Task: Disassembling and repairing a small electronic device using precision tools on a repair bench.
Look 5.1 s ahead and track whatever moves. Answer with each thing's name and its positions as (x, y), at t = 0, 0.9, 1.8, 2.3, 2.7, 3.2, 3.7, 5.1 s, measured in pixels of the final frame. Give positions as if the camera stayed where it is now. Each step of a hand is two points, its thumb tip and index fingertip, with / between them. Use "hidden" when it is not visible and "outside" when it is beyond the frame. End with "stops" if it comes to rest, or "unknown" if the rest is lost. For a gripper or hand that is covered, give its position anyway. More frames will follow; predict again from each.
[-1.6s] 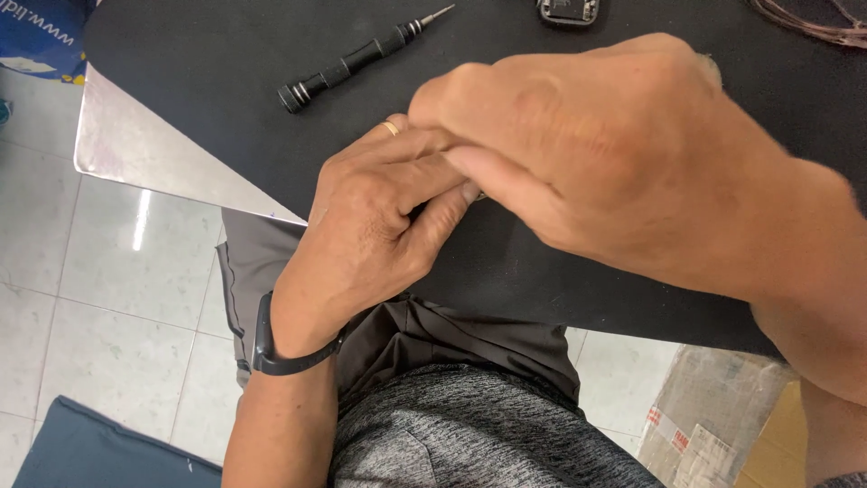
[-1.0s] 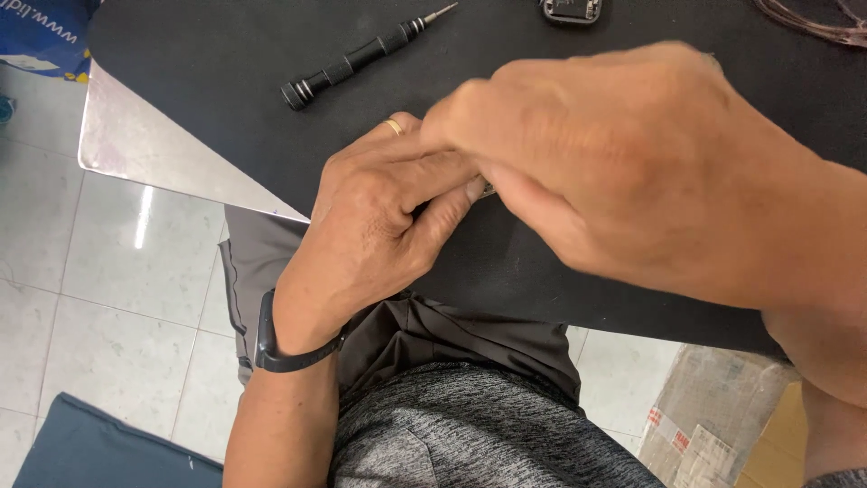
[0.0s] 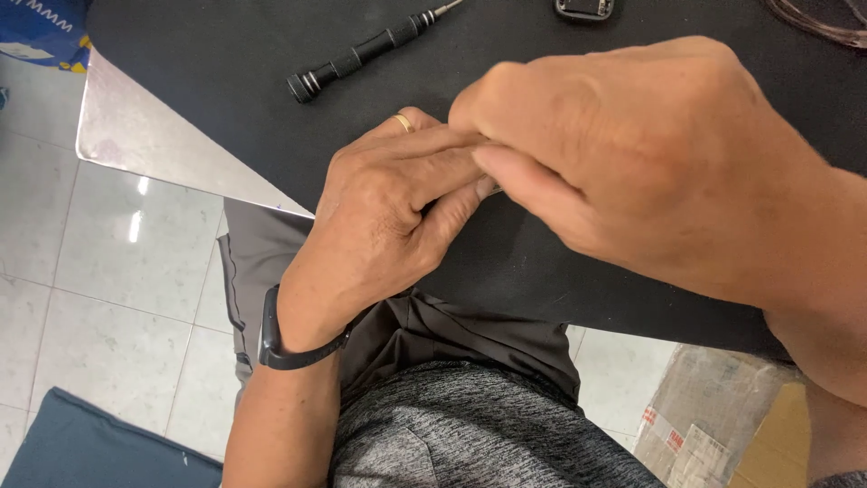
opened gold smartwatch case: (493, 186) hidden (501, 180) (502, 174) stops
gold screwdriver with purple band: hidden hidden hidden hidden hidden (565, 137) (575, 116) hidden
left hand: (497, 170)/(498, 186) (496, 170)/(501, 190) (499, 175)/(519, 155) (495, 172)/(516, 152) (497, 172)/(519, 151) (498, 172)/(517, 159) (499, 171)/(515, 147) (499, 176)/(512, 148)
right hand: (498, 129)/(509, 141) (486, 129)/(521, 146) (514, 132)/(504, 141) (517, 111)/(499, 118) (525, 108)/(507, 119) (520, 98)/(514, 110) (521, 117)/(529, 68) (541, 149)/(494, 114)

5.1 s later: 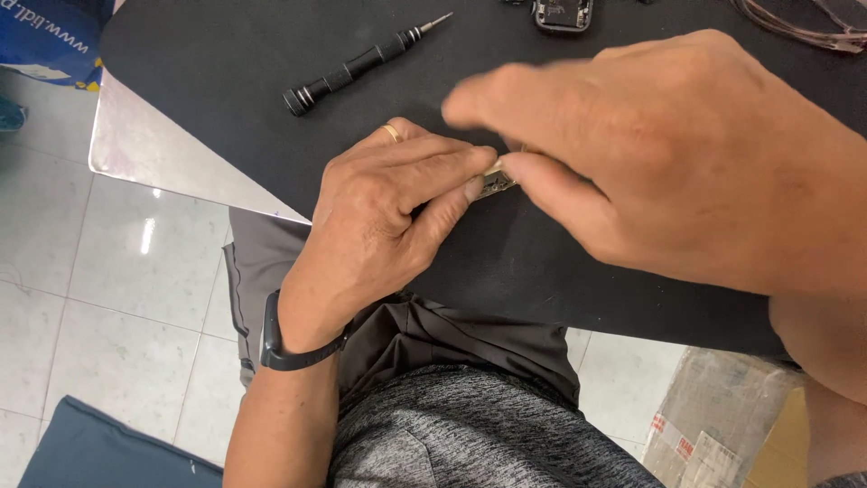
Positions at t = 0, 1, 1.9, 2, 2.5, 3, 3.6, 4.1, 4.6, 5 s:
gold screwdriver with purple band: hidden hidden (615, 197) (624, 187) (665, 172) (643, 157) (653, 150) (552, 112) (553, 105) (558, 106)
left hand: (483, 181)/(495, 154) (483, 177)/(473, 202) (484, 186)/(491, 165) (484, 187)/(492, 165) (481, 179)/(482, 161) (480, 162)/(489, 141) (484, 165)/(493, 141) (482, 168)/(490, 145) (482, 173)/(488, 146) (483, 176)/(490, 151)
right hand: (521, 154)/(474, 123) (517, 150)/(477, 159) (664, 155)/(591, 135) (681, 139)/(611, 123) (630, 165)/(608, 121) (617, 122)/(627, 67) (612, 119)/(615, 67) (542, 72)/(473, 54) (538, 76)/(474, 61) (546, 71)/(476, 57)

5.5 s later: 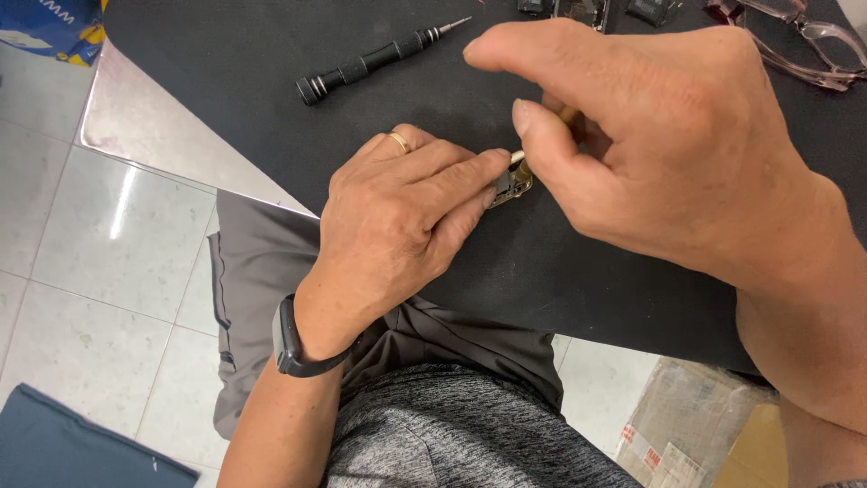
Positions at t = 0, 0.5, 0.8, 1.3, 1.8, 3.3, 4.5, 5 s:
gold screwdriver with purple band: (568, 115) (570, 118) (568, 124) (570, 120) (555, 128) (548, 127) (562, 122) (561, 128)
right hand: (571, 83)/(494, 67) (565, 83)/(495, 68) (567, 88)/(492, 76) (566, 84)/(498, 69) (549, 98)/(476, 73) (514, 120)/(505, 91) (538, 113)/(490, 75) (543, 111)/(496, 82)

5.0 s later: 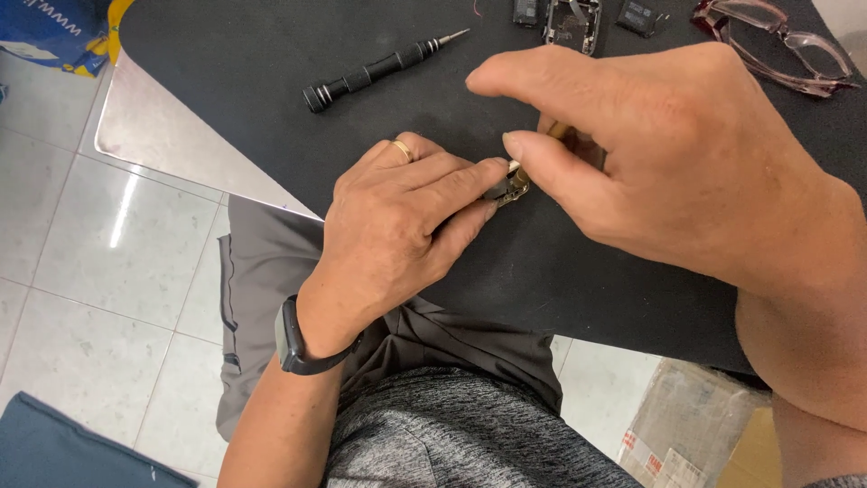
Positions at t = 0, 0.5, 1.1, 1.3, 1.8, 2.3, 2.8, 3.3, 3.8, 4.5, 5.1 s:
right hand: (538, 116)/(494, 88) (534, 114)/(502, 102) (548, 112)/(501, 91) (552, 107)/(503, 88) (551, 109)/(502, 90) (557, 106)/(502, 92) (553, 108)/(504, 85) (557, 107)/(506, 89) (559, 110)/(507, 96) (527, 130)/(495, 131) (522, 168)/(467, 131)

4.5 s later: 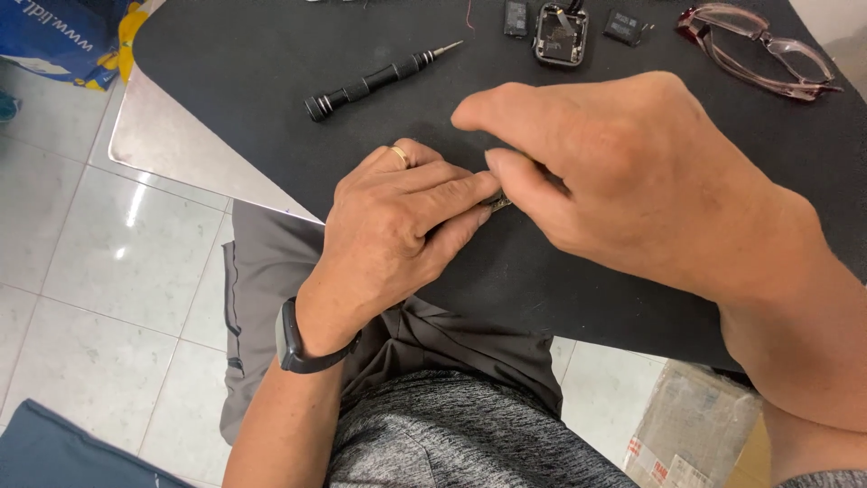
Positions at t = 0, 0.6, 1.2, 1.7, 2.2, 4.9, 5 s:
opened gold smartwatch case: (497, 201) (494, 200) (501, 193) (496, 194) (496, 194) (540, 124) (541, 119)
gold screwdriver with purple band: hidden hidden hidden hidden (538, 151) (716, 290) (772, 145)
left hand: (490, 200)/(498, 179) (490, 202)/(501, 171) (488, 198)/(499, 173) (488, 201)/(492, 172) (486, 199)/(497, 170) (503, 124)/(533, 112) (510, 120)/(533, 102)
right hand: (516, 133)/(485, 134) (512, 169)/(458, 135) (527, 145)/(483, 113) (510, 141)/(504, 133) (520, 154)/(487, 113) (807, 386)/(742, 218) (856, 193)/(822, 98)

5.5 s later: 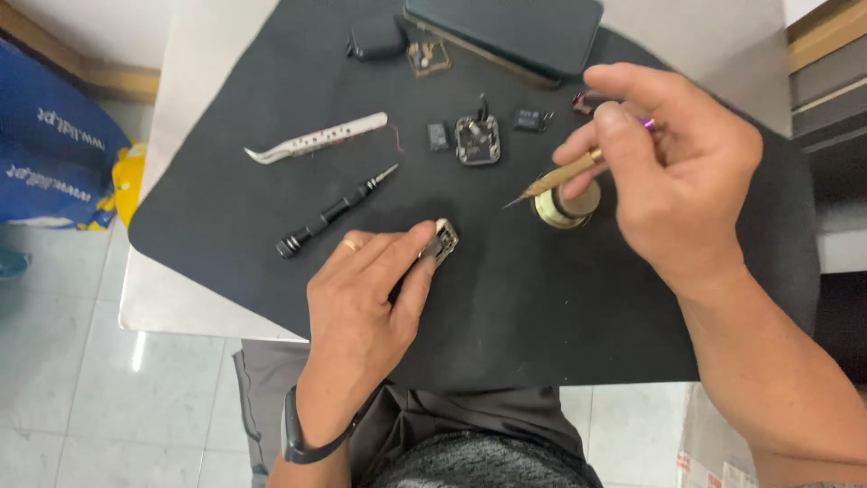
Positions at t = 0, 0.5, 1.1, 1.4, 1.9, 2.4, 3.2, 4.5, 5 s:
opened gold smartwatch case: (440, 243) (435, 258) (447, 259) (454, 259) (455, 259) (456, 259) (453, 258) stops
gold screwdriver with purple band: (583, 164) (576, 170) (574, 193) (544, 214) (528, 229) (511, 233) stops
left hand: (423, 254)/(434, 232) (413, 243)/(424, 225) (453, 273)/(448, 232) (460, 275)/(457, 228) (458, 274)/(459, 228) (461, 275)/(461, 227) (456, 278)/(459, 224) (455, 276)/(455, 223) (455, 272)/(448, 222)
right hand: (604, 113)/(585, 88) (556, 151)/(557, 103) (537, 162)/(574, 124) (511, 191)/(540, 153) (490, 217)/(501, 187) (479, 218)/(480, 196) (477, 212)/(474, 196) (482, 211)/(483, 197) (484, 214)/(483, 195)

